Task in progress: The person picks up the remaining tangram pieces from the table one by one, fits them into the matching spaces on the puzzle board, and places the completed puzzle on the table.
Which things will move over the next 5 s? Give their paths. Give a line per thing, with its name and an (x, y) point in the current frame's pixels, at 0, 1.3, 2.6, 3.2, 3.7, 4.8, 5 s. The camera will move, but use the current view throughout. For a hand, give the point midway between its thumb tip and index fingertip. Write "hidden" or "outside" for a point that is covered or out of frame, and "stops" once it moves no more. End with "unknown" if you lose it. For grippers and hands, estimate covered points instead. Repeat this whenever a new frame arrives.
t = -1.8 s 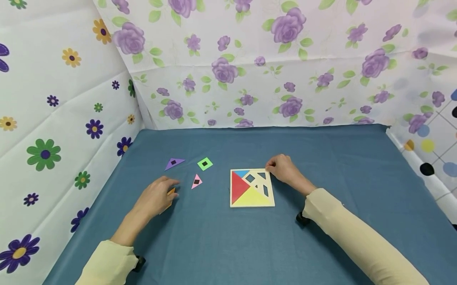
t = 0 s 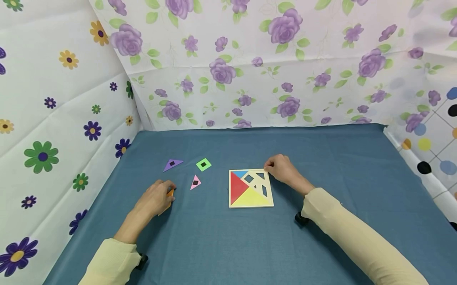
left hand: (174, 192) (170, 196) (170, 203) stops

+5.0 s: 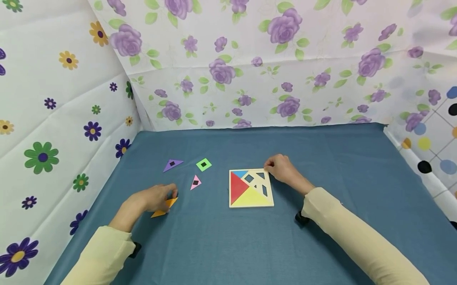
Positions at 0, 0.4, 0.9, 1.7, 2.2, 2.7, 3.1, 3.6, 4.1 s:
orange parallelogram tangram piece: (165, 207) (165, 207) (168, 200) (170, 194) (172, 190) (174, 193) (181, 189) (187, 183) (196, 179)
left hand: (172, 203) (170, 204) (170, 203) (174, 185) (173, 187) (178, 183) (183, 180) (189, 175) (196, 167)

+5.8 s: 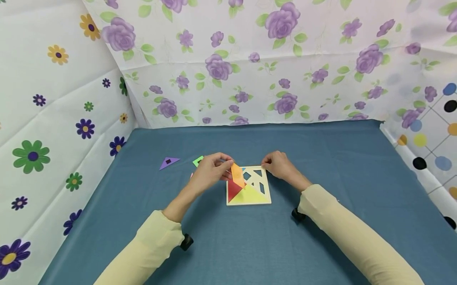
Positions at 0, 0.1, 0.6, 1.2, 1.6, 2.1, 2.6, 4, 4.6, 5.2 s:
orange parallelogram tangram piece: (238, 176) (240, 176) (247, 177) (255, 179) (260, 181) (262, 183) (263, 187) stops
left hand: (232, 163) (233, 163) (241, 164) (250, 166) (255, 168) (257, 170) (258, 173) (257, 174) stops

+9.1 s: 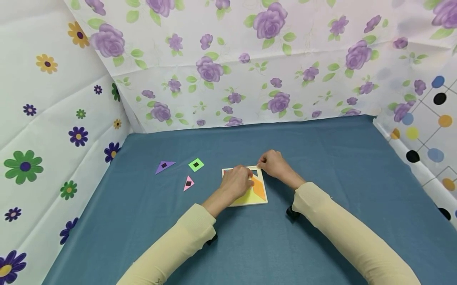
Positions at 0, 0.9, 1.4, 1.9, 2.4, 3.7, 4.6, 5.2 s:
left hand: (250, 179) (242, 173) (233, 172) (219, 172) (201, 174) (196, 160) stops

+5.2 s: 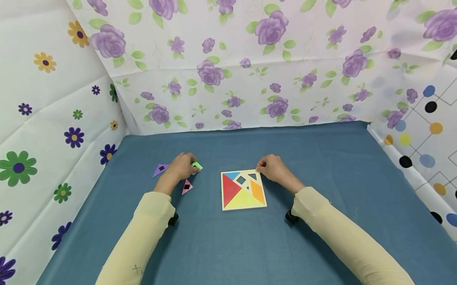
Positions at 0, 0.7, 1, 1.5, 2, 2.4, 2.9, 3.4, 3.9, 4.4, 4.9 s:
green square tangram piece: (196, 167) (196, 167) (196, 167) (195, 167) (197, 167) (197, 168) (198, 169) (200, 170) (201, 170) (204, 170) (205, 167)
left hand: (195, 164) (197, 163) (197, 163) (196, 161) (199, 162) (200, 163) (199, 160) (200, 162) stops

